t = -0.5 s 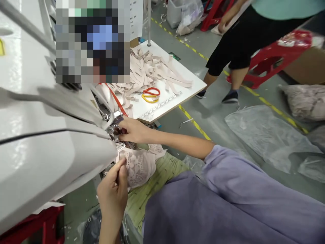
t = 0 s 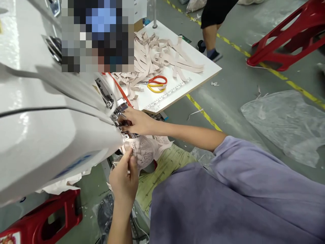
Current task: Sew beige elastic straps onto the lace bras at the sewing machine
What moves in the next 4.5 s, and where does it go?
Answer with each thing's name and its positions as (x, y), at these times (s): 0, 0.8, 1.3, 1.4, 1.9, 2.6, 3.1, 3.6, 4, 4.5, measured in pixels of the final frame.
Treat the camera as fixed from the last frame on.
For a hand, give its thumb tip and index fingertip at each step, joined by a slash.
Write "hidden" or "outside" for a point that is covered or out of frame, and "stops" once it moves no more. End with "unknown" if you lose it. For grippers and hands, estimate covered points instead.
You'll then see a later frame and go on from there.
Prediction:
beige lace bra with strap: (141, 152) (138, 154) (135, 152) (135, 152) (138, 149) (133, 154) (135, 152) (137, 154) (156, 164) (152, 166)
left hand: (132, 158)/(131, 149) (149, 153)/(132, 142) (143, 153)/(133, 140) (143, 153)/(133, 140) (143, 152)/(133, 140) (117, 155)/(117, 148) (118, 154)/(118, 149) (118, 159)/(115, 153) (137, 166)/(141, 161) (139, 162)/(150, 159)
right hand: (122, 128)/(120, 126) (124, 128)/(123, 127) (124, 126)/(123, 125) (124, 126)/(122, 124) (125, 125)/(123, 124) (133, 141)/(136, 134) (132, 142)/(137, 134) (133, 143)/(135, 134) (155, 153)/(154, 155) (158, 171)/(157, 171)

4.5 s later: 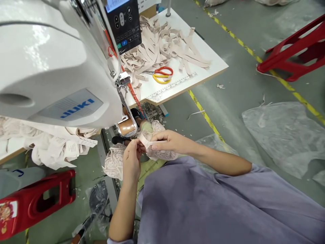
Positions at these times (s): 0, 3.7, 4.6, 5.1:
beige lace bra with strap: (146, 145) (149, 141) (129, 150) (131, 146)
right hand: (150, 148)/(150, 150) (159, 136)/(156, 136) (147, 146)/(146, 147) (148, 145)/(147, 145)

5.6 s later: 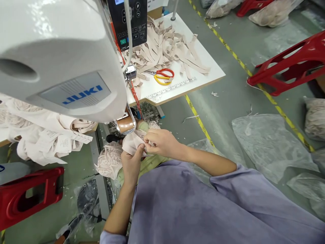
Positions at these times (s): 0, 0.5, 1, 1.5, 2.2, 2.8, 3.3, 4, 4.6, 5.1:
beige lace bra with strap: (131, 144) (131, 143) (133, 140) (133, 139) (136, 137) (128, 144) (115, 134) (117, 131) (115, 131) (118, 133)
left hand: (143, 144)/(142, 141) (143, 144)/(143, 145) (142, 142)/(142, 144) (144, 143)/(146, 146) (144, 140)/(142, 139) (107, 161)/(119, 135) (130, 149)/(127, 132) (132, 138)/(129, 120) (127, 141)/(129, 125) (131, 138)/(129, 123)
right hand: (147, 143)/(147, 145) (146, 143)/(147, 146) (151, 141)/(148, 139) (149, 143)/(146, 139) (146, 141)/(147, 144) (141, 137)/(138, 139) (131, 122)/(133, 123) (132, 118)/(131, 120) (136, 120)/(129, 123) (127, 107)/(125, 99)

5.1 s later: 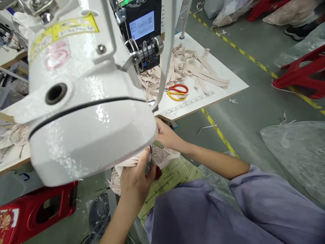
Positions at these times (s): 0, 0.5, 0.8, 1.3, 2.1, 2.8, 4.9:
beige lace bra with strap: (137, 159) (158, 160) (157, 158) (153, 153) (143, 161) (166, 170) hidden
left hand: (150, 163)/(148, 148) (150, 157)/(142, 142) (150, 157)/(142, 142) (151, 156)/(142, 141) (151, 160)/(133, 147) (179, 198)/(170, 178) unknown

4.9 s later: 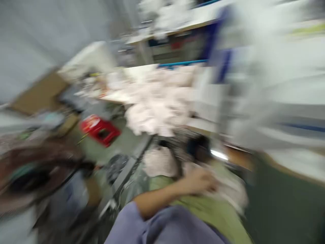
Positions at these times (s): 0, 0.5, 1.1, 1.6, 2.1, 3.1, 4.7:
beige lace bra with strap: hidden (127, 177) (183, 142) (195, 143) (195, 141) (195, 139) (214, 137)
red and yellow scissors: hidden hidden (219, 176) (207, 169) (211, 176) (270, 134) (318, 106)

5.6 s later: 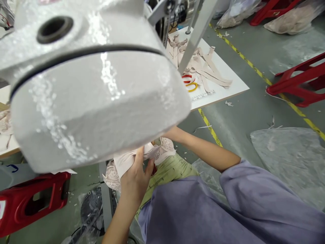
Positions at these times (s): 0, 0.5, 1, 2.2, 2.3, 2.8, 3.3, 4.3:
beige lace bra with strap: (137, 157) (138, 157) (141, 155) (136, 152) (136, 152) (141, 154) (173, 160) (165, 161)
left hand: (150, 160)/(141, 141) (149, 159)/(139, 140) (148, 159)/(139, 140) (152, 160)/(143, 141) (153, 160)/(139, 141) (164, 167)/(144, 151) (172, 183)/(174, 168) (171, 182)/(179, 188)

